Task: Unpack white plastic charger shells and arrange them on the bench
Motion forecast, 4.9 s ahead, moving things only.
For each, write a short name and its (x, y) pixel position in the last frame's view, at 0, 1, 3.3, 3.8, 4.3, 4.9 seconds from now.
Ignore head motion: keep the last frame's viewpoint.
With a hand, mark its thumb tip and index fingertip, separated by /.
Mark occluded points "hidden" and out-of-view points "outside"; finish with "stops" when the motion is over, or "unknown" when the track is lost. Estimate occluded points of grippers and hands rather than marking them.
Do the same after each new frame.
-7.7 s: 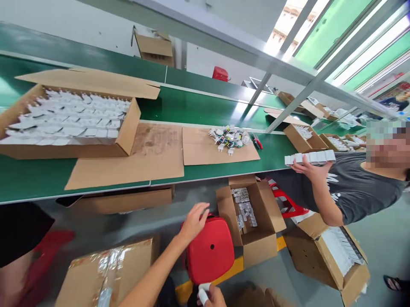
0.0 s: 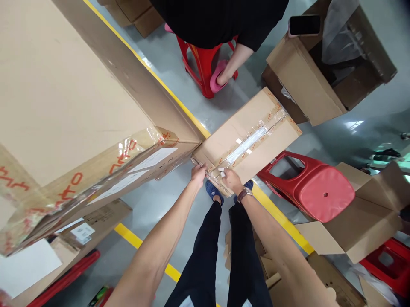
small white charger plug: (223, 174) (228, 176) (275, 125) (283, 104) (283, 106) (275, 94)
left hand: (209, 163)/(204, 167) (209, 165)/(209, 165) (247, 129)/(250, 130) (244, 135)/(247, 132) (239, 136)/(242, 134) (247, 136)/(251, 134)
right hand: (223, 167)/(225, 167) (223, 172)/(223, 174) (271, 122)/(271, 126) (283, 108)/(279, 106) (280, 112)/(281, 111) (279, 98)/(269, 96)

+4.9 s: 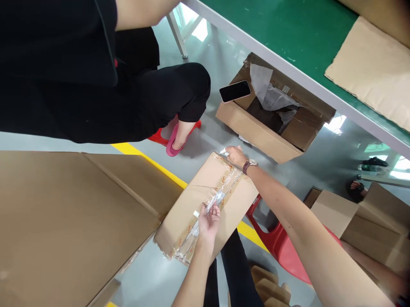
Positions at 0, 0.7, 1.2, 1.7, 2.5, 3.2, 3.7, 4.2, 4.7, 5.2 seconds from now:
taped cardboard box of charger shells: (208, 210) (209, 210) (205, 211) (208, 210) (210, 212) (215, 212) (214, 212) (212, 211) (215, 207) (212, 203)
small white charger plug: (225, 153) (234, 162) (243, 175) (226, 199) (232, 180) (242, 182) (236, 177) (243, 191) (238, 208) (214, 234)
left hand: (204, 205)/(207, 203) (206, 205)/(208, 202) (205, 202)/(210, 199) (199, 202)/(203, 199) (196, 202)/(199, 198) (234, 182)/(228, 168) (223, 178)/(217, 158) (207, 179)/(209, 165) (196, 194)/(192, 182) (193, 262)/(187, 254)
right hand: (229, 157)/(221, 155) (239, 167)/(231, 166) (246, 178)/(241, 175) (221, 195)/(221, 194) (226, 180)/(229, 183) (241, 181)/(239, 180) (230, 177)/(230, 179) (240, 191)/(238, 186) (237, 212)/(230, 204) (221, 240)/(214, 237)

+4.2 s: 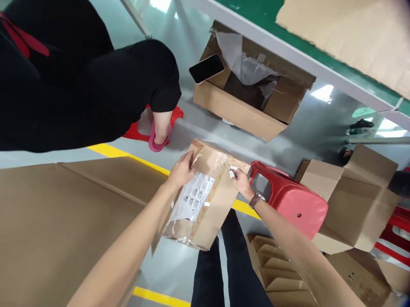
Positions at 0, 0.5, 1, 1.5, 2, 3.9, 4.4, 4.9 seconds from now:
taped cardboard box of charger shells: (204, 196) (205, 192) (205, 189) (202, 194) (195, 205) (197, 199) stops
small white charger plug: (233, 172) (229, 190) (211, 216) hidden hidden (200, 204) hidden hidden
left hand: (193, 167)/(192, 153) (181, 183)/(175, 172) (197, 242)/(190, 237) (198, 245)/(194, 239) (200, 245)/(196, 234) (201, 225)/(201, 222) (210, 237)/(213, 236) (214, 206)/(210, 196)
right hand: (229, 173)/(227, 169) (229, 193)/(222, 187) (217, 220)/(211, 218) unknown

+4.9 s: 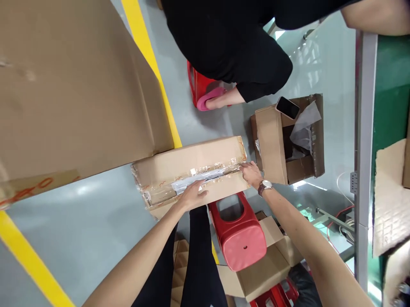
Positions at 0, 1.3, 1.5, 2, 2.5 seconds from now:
taped cardboard box of charger shells: (193, 177) (201, 182) (202, 179) (206, 186) (202, 184)
small white charger plug: hidden (255, 184) (251, 181) (249, 179) (238, 215)
left hand: (206, 192)/(206, 181) (234, 192)/(235, 189) (236, 187)/(236, 189) (245, 219)/(247, 216) (226, 226)/(219, 220)

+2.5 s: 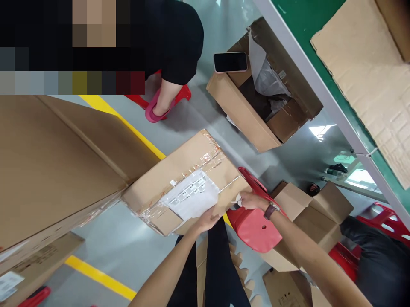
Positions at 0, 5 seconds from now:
taped cardboard box of charger shells: (187, 188) (193, 202)
small white charger plug: (238, 200) (237, 185)
left hand: (225, 216)/(221, 212) (137, 222)/(141, 215)
right hand: (237, 202)/(239, 202) (233, 181)/(234, 186)

